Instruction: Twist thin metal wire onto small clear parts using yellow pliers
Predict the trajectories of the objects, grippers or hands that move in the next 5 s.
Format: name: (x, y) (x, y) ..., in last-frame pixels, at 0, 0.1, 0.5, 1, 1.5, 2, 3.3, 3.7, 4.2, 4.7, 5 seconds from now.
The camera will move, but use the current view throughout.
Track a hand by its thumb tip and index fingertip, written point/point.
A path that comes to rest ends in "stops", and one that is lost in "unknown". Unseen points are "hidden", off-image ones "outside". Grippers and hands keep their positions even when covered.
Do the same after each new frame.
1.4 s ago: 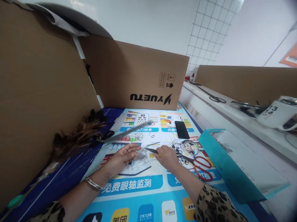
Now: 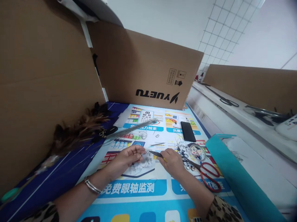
yellow-handled pliers: (159, 155) (159, 155) (158, 156) (157, 157) (158, 156) (158, 156) (157, 160) (156, 161) (156, 162) (155, 162) (157, 160)
thin wire piece with small clear parts: (146, 151) (146, 152) (147, 155) (146, 157) stops
left hand: (142, 155)/(144, 150) (142, 156)/(145, 151) (144, 157)/(147, 155) (143, 158)/(146, 158) (143, 158)/(144, 162) (143, 157)/(143, 163) (145, 159)/(143, 165) (145, 160)/(142, 166) (144, 160)/(143, 165) stops
right hand: (159, 157)/(162, 157) (159, 158)/(162, 157) (158, 158)/(161, 157) (157, 160)/(160, 158) (159, 159)/(163, 157) (159, 159)/(161, 156) (156, 164)/(158, 158) (156, 164)/(159, 160) (156, 165)/(160, 163) (156, 166)/(160, 164) (157, 163)/(161, 161)

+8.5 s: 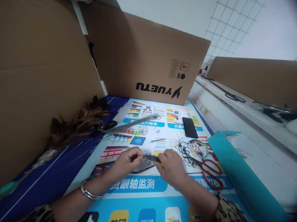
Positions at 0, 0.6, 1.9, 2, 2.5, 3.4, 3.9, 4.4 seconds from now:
yellow-handled pliers: (155, 158) (155, 160) (155, 159) (155, 159) (156, 159) (157, 158) (157, 158) (159, 153)
right hand: (156, 162)/(161, 161) (156, 163)/(160, 161) (156, 163)/(160, 162) (156, 163)/(160, 162) (156, 162)/(160, 160) (157, 161)/(159, 159) (157, 161)/(159, 159) (159, 156)/(159, 156)

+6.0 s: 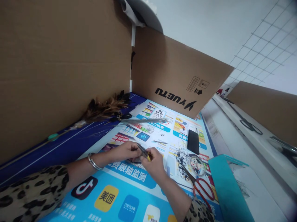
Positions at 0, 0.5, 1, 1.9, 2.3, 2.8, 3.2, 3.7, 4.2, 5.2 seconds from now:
yellow-handled pliers: (146, 153) (147, 153) (154, 153) stops
thin wire piece with small clear parts: (141, 154) (142, 155) (144, 152) (141, 142) (141, 144) (141, 144) (141, 145) (141, 144) (141, 144) (142, 146)
left hand: (143, 153)/(141, 157) (142, 154)/(140, 158) (141, 151)/(139, 153) (140, 140)/(139, 143) (140, 143)/(137, 146) (139, 143)/(137, 146) (139, 143)/(137, 146) (140, 143)/(138, 146) (140, 143)/(138, 147) (140, 148)/(139, 148)
right hand: (143, 157)/(145, 153) (147, 157)/(146, 155) (151, 155)/(152, 151) (153, 153)/(153, 151) (152, 153)/(153, 152) stops

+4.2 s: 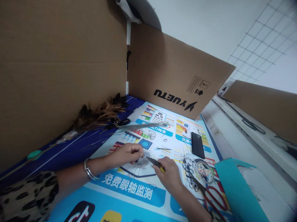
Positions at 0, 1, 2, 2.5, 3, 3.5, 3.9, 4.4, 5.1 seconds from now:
left hand: (143, 154)/(141, 158) (144, 160)/(143, 160) (141, 161)/(142, 162) (141, 162)/(142, 162) (143, 164)/(143, 162) stops

